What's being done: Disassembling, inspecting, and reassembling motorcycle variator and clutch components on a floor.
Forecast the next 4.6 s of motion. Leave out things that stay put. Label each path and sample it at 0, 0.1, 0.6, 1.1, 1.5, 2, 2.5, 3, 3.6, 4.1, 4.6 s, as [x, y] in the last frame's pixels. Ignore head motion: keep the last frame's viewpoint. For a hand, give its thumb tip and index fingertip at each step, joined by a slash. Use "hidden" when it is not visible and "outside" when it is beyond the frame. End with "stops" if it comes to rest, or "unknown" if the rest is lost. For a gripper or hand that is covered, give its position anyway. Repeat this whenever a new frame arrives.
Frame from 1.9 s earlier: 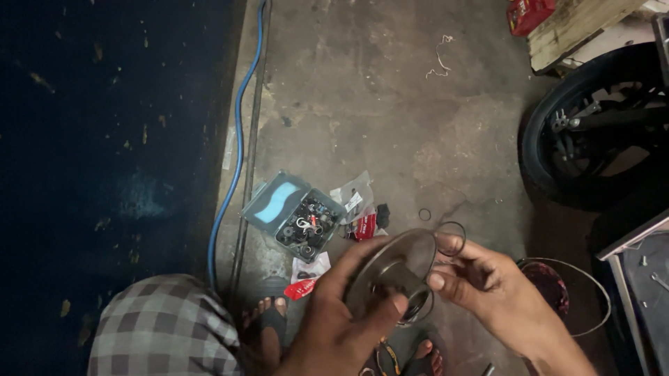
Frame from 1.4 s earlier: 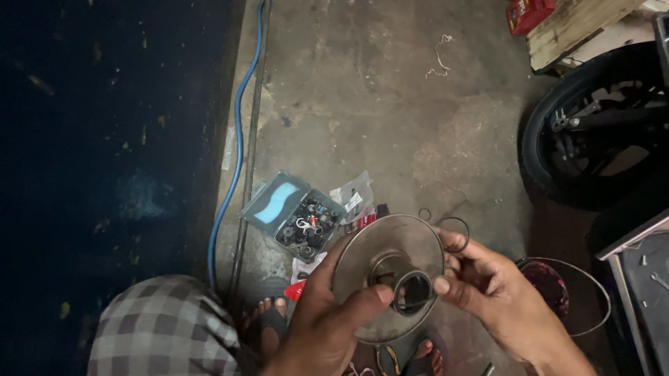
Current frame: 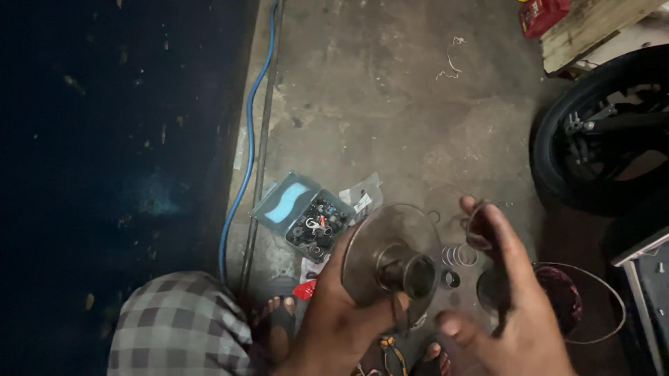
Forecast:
steel pulley half with hub: [391, 263] [389, 263] [393, 260] [389, 259] [395, 262] [402, 270] [403, 274] [399, 281] [395, 285] [396, 286] [408, 295]
thin black O-ring: hidden hidden hidden hidden [426, 275] [427, 278] [430, 287] [428, 289] [419, 288] [421, 287] hidden
thin black O-ring: [480, 223] [474, 235] [464, 232] [454, 225] [466, 220] [460, 223] [464, 232] [464, 243] [452, 249] stops
left hand: [407, 298]/[385, 223] [403, 292]/[383, 223] [404, 285]/[383, 220] [402, 282]/[380, 218] [399, 278]/[382, 218] [399, 282]/[388, 221] [396, 284]/[398, 231] [399, 293]/[394, 232] [389, 287]/[391, 241] [393, 286]/[393, 247] [406, 301]/[407, 255]
right hand: [438, 316]/[481, 203] [417, 339]/[485, 208] [415, 297]/[475, 214] [420, 296]/[456, 212] [427, 289]/[467, 203] [442, 295]/[456, 210] [453, 294]/[457, 223] [456, 287]/[455, 233] [444, 290]/[451, 240] [444, 284]/[451, 243] [437, 277]/[444, 248]

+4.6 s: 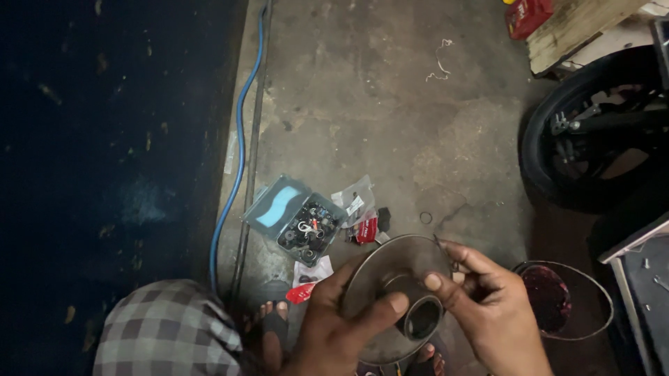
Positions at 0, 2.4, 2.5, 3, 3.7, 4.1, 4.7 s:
right hand: [427, 279]/[434, 250] [333, 245]/[326, 215] [331, 254]/[325, 220] [352, 208]/[343, 206] [353, 224]/[354, 220] [339, 220]/[330, 202] [336, 215]/[333, 206]

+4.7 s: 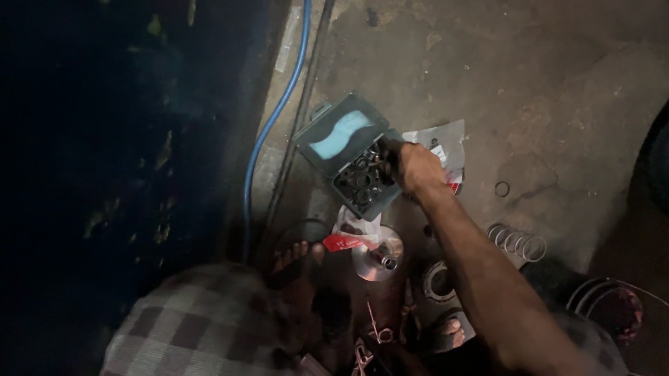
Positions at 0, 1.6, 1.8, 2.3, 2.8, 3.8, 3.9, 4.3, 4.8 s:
thick black seal ring: hidden [461, 212] [524, 276] outside outside outside outside outside outside
right hand: [391, 166]/[390, 153] [479, 234]/[461, 235] [556, 306]/[530, 296] outside outside outside outside outside/[580, 374] outside

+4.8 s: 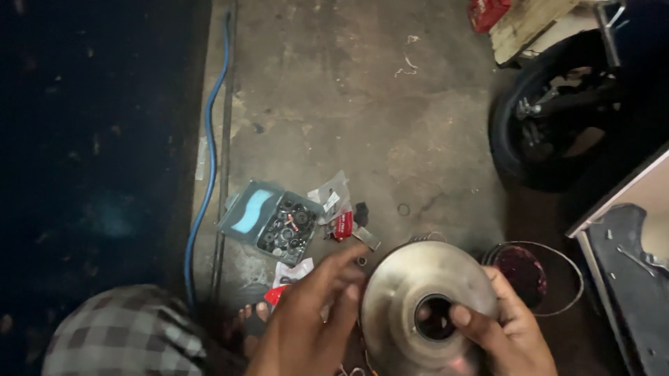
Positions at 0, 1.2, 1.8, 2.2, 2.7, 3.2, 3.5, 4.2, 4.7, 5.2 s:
steel pulley half with hub: [430, 310] [403, 298] [414, 285] [412, 285] [405, 292] [390, 292] [390, 290] [419, 278] [420, 280] [408, 283]
thick black seal ring: [435, 317] [406, 314] [413, 307] [411, 308] [407, 312] [408, 308] [409, 305] [411, 300] hidden hidden
left hand: [357, 300]/[363, 251] [391, 313]/[371, 277] [397, 326]/[365, 271] [399, 327]/[369, 270] [394, 313]/[371, 282] [392, 313]/[357, 291] [391, 312]/[353, 283] [396, 323]/[370, 268] [393, 316]/[361, 272] [381, 311]/[336, 264]
right hand: [457, 308]/[452, 277] [425, 312]/[428, 276] [428, 321]/[442, 274] [431, 315]/[437, 275] [426, 320]/[432, 291] [409, 325]/[422, 296] [403, 317]/[421, 294] [434, 305]/[447, 270] [425, 308]/[451, 263] [411, 307]/[434, 278]

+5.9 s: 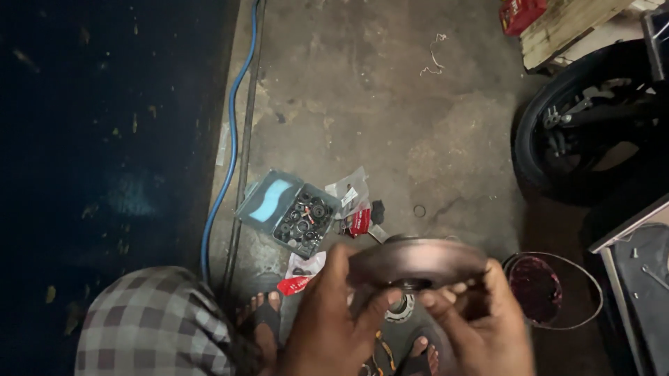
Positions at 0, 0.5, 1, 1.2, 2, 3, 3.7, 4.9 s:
steel pulley half with hub: [417, 264] [432, 282] [414, 284] [413, 286] [411, 307] [416, 307] [403, 299] [426, 279]
thick black seal ring: hidden hidden [410, 303] [408, 301] [418, 315] [426, 311] [404, 312] hidden
left hand: [397, 293]/[375, 259] [401, 305]/[382, 267] [396, 302]/[374, 254] [392, 299]/[369, 253] [397, 301]/[395, 247] [394, 303]/[396, 249] [396, 308]/[385, 257] [403, 312]/[407, 250]
right hand: [428, 298]/[448, 272] [447, 307]/[477, 277] [426, 306]/[440, 286] [423, 301]/[439, 283] [454, 290]/[437, 283] [452, 286]/[429, 279] [426, 320]/[434, 280] [430, 310]/[443, 272]

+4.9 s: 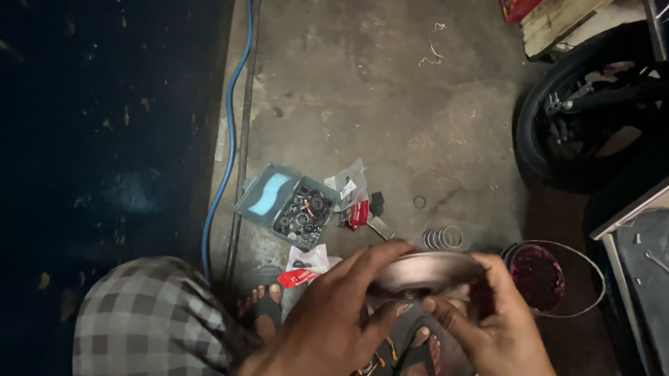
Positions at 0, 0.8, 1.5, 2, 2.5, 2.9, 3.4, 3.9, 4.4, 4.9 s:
steel pulley half with hub: [424, 275] [420, 274] [431, 300] [410, 293] [377, 295] [269, 202] [284, 200] [382, 256] [409, 268] [329, 223]
dark rag: hidden hidden hidden hidden hidden [312, 362] [307, 353] [493, 302] [490, 290] hidden
left hand: [400, 308]/[403, 245] [386, 302]/[391, 251] [355, 267]/[358, 220] unknown
right hand: [429, 305]/[442, 267] [426, 302]/[455, 264] [469, 330]/[478, 335] [443, 342]/[447, 328] [411, 345]/[412, 322] [380, 313]/[370, 298] [334, 348]/[331, 339] [490, 304]/[495, 259] [454, 251]/[437, 252] [397, 281]/[395, 267]

